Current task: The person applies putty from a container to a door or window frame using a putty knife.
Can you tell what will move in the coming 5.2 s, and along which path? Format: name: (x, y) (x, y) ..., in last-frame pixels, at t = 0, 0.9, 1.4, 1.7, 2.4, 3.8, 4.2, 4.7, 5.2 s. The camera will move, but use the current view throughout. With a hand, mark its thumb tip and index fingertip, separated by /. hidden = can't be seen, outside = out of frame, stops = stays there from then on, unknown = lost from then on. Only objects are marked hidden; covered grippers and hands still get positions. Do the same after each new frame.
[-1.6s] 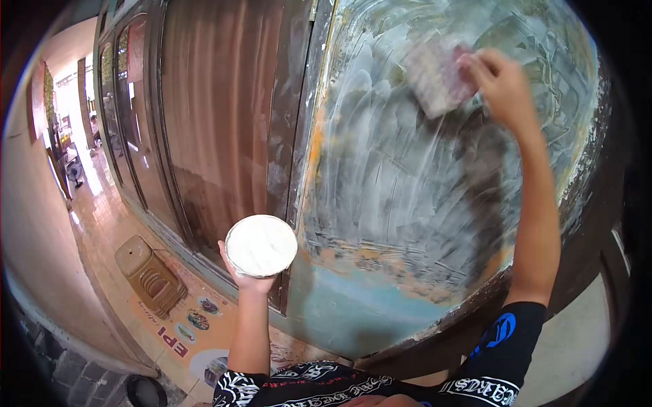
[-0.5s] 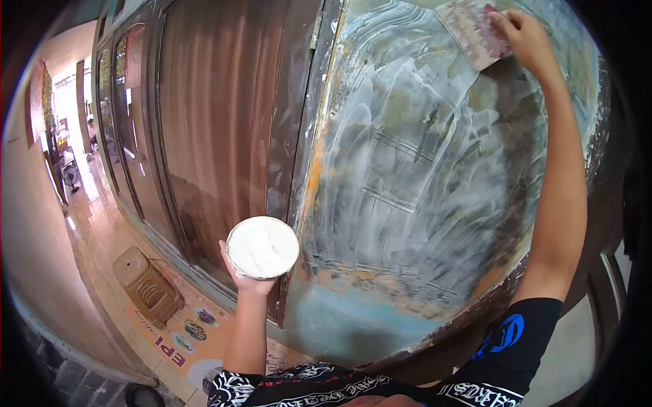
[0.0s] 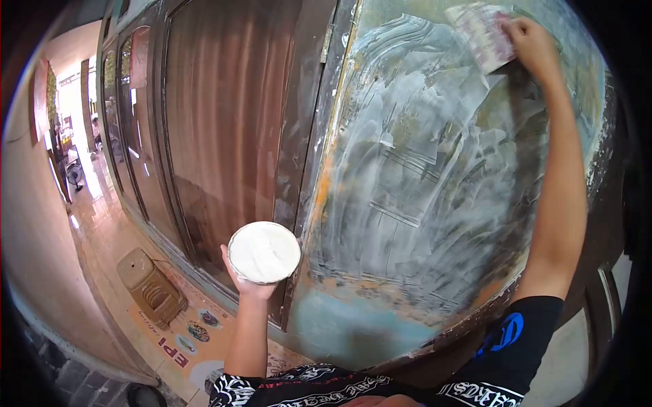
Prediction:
round tub of white putty: (264, 252) (247, 253) (243, 256) (237, 259) (223, 265) (229, 266) (236, 269) (273, 295) (281, 332)
wide putty knife with red grip: (484, 37) (385, 138) (382, 152) (441, 36) (348, 151) (389, 106) (354, 248) (370, 245) (302, 305)
left hand: (220, 248)/(251, 228) (207, 247)/(239, 228) (203, 251)/(234, 232) unknown
right hand: (503, 22)/(508, 27) (403, 99)/(412, 99) (390, 133)/(400, 129) (457, 26)/(463, 34) (366, 123)/(374, 118) (404, 87)/(411, 87) (364, 242)/(371, 237) (401, 228)/(401, 236) (319, 295)/(316, 300)

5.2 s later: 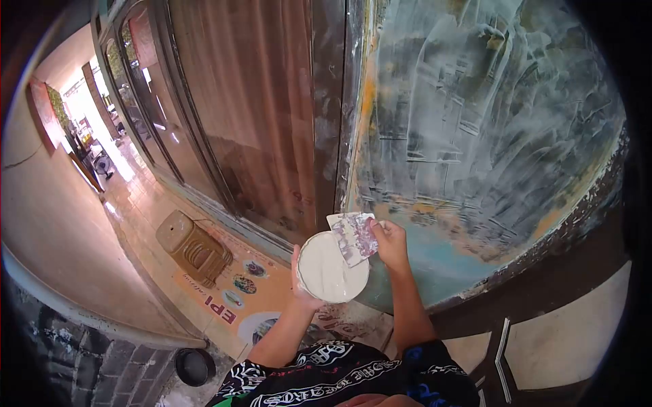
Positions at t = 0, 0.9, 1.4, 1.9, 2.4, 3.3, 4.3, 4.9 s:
round tub of white putty: (332, 268) (361, 297) (369, 292) (373, 285) (371, 281) (368, 275) (358, 204) (348, 204)
wide putty knife with red grip: (354, 236) (398, 255) (414, 260) (394, 276) (389, 273) (387, 266) (382, 168) (378, 118)
left hand: (295, 245)/(335, 236) (322, 281)/(363, 269) (332, 280)/(371, 265) (338, 273)/(375, 258) (334, 269)/(374, 255) (332, 262)/(373, 248) (317, 191)/(359, 172) (308, 193)/(346, 176)
right hand: (372, 222)/(368, 229) (412, 253)/(406, 253) (428, 255)/(421, 254) (408, 260)/(402, 254) (401, 257)/(396, 250) (400, 249)/(393, 243) (401, 151)/(408, 159) (386, 99)/(389, 96)

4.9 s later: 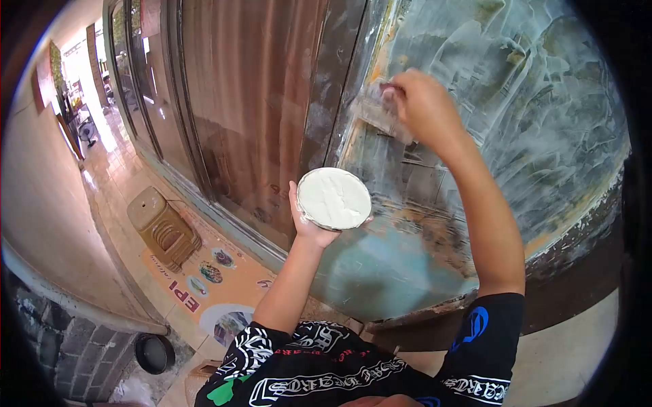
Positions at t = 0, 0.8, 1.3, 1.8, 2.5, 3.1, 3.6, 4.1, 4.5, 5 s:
round tub of white putty: (333, 199) (329, 202) (322, 204) (316, 208) (306, 208) (308, 212) (302, 212) (300, 213) (307, 216) (302, 216)
wide putty knife with red grip: (382, 110) (400, 90) (380, 123) (387, 105) (382, 106) (376, 139) (372, 134) (386, 145) (440, 67) (436, 78)
left hand: (292, 181)/(336, 168) (285, 186)/(328, 173) (278, 188)/(323, 173) (270, 193)/(315, 176) (260, 195)/(303, 177) (261, 199)/(305, 181) (256, 200)/(299, 181) (253, 201)/(299, 181) (263, 202)/(311, 184) (257, 204)/(301, 186)
right hand: (395, 90)/(398, 88) (412, 72)/(415, 70) (391, 102)/(394, 98) (397, 88)/(401, 84) (395, 86)/(399, 82) (379, 117)/(384, 112) (379, 121)/(380, 116) (393, 131)/(398, 127) (457, 54)/(463, 56) (458, 67)/(463, 70)

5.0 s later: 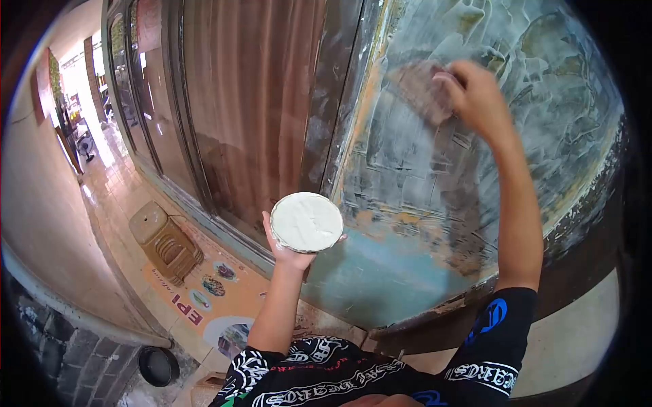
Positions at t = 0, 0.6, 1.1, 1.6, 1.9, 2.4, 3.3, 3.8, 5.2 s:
round tub of white putty: (306, 223) (305, 224) (307, 222) (308, 222) (306, 223) (313, 225) (290, 222) (279, 221) hidden
wide putty knife with red grip: (423, 90) (422, 68) (446, 52) (431, 104) (426, 125) (459, 78) (362, 213) (441, 47) (443, 29)
left hand: (264, 213)/(304, 194) (261, 214)/(304, 195) (263, 211)/(305, 193) (263, 212)/(306, 193) (264, 213)/(306, 194) (268, 214)/(310, 196) (244, 216)/(286, 191) (234, 216)/(275, 192) unknown
right hand: (442, 78)/(447, 81) (438, 63)/(442, 62) (462, 44)/(467, 48) (449, 92)/(450, 88) (443, 114)/(448, 112) (471, 75)/(480, 75) (371, 203)/(369, 200) (448, 38)/(458, 38) (460, 11)/(468, 15)

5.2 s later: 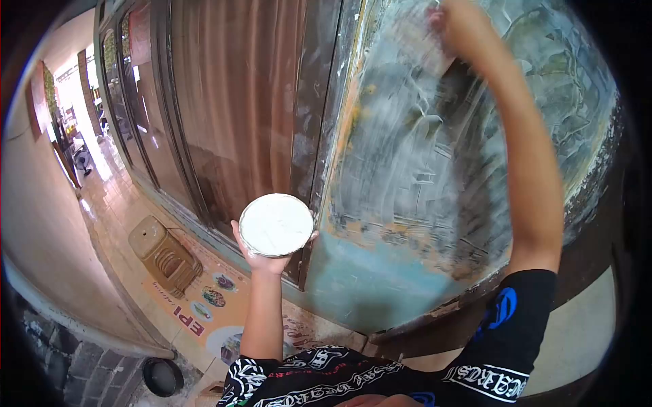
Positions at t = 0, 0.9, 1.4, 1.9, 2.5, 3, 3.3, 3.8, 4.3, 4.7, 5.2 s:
round tub of white putty: hidden (285, 223) (289, 223) (290, 224) (296, 226) (314, 259) (336, 287) (338, 315) (338, 313) (332, 274) (320, 248)
wide putty knife with red grip: (420, 39) (462, 54) (424, 127) (403, 194) (497, 86) (374, 259) (357, 273) (364, 267) (375, 268) (358, 266) (343, 243)
right hand: (436, 19)/(445, 21) (477, 43)/(483, 45) (443, 118)/(443, 116) (416, 183)/(419, 176) (519, 80)/(517, 86) (389, 243)/(385, 247) (372, 255)/(367, 259) (378, 258)/(374, 262) (392, 263)/(386, 266) (373, 251)/(367, 243) (361, 227)/(357, 220)

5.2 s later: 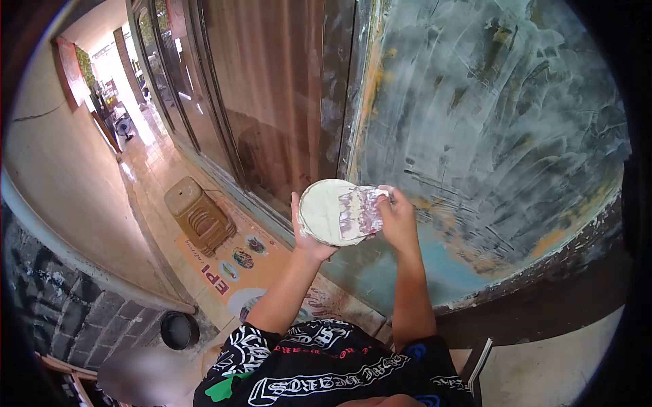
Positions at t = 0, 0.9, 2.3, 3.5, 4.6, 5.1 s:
round tub of white putty: (333, 213) (333, 208) (369, 195) (368, 205) (352, 205) (349, 204)
wide putty knife with red grip: (361, 212) (364, 208) (511, 39) (524, 41) (488, 98) (489, 98)
left hand: (294, 192)/(344, 185) (295, 187)/(345, 180) (324, 167)/(380, 164) (320, 177)/(378, 172) (304, 181)/(359, 171) (302, 182)/(356, 170)
right hand: (380, 196)/(377, 190) (381, 192)/(377, 186) (527, 17)/(532, 20) (545, 24)/(549, 24) (502, 76)/(508, 69) (499, 79)/(507, 76)

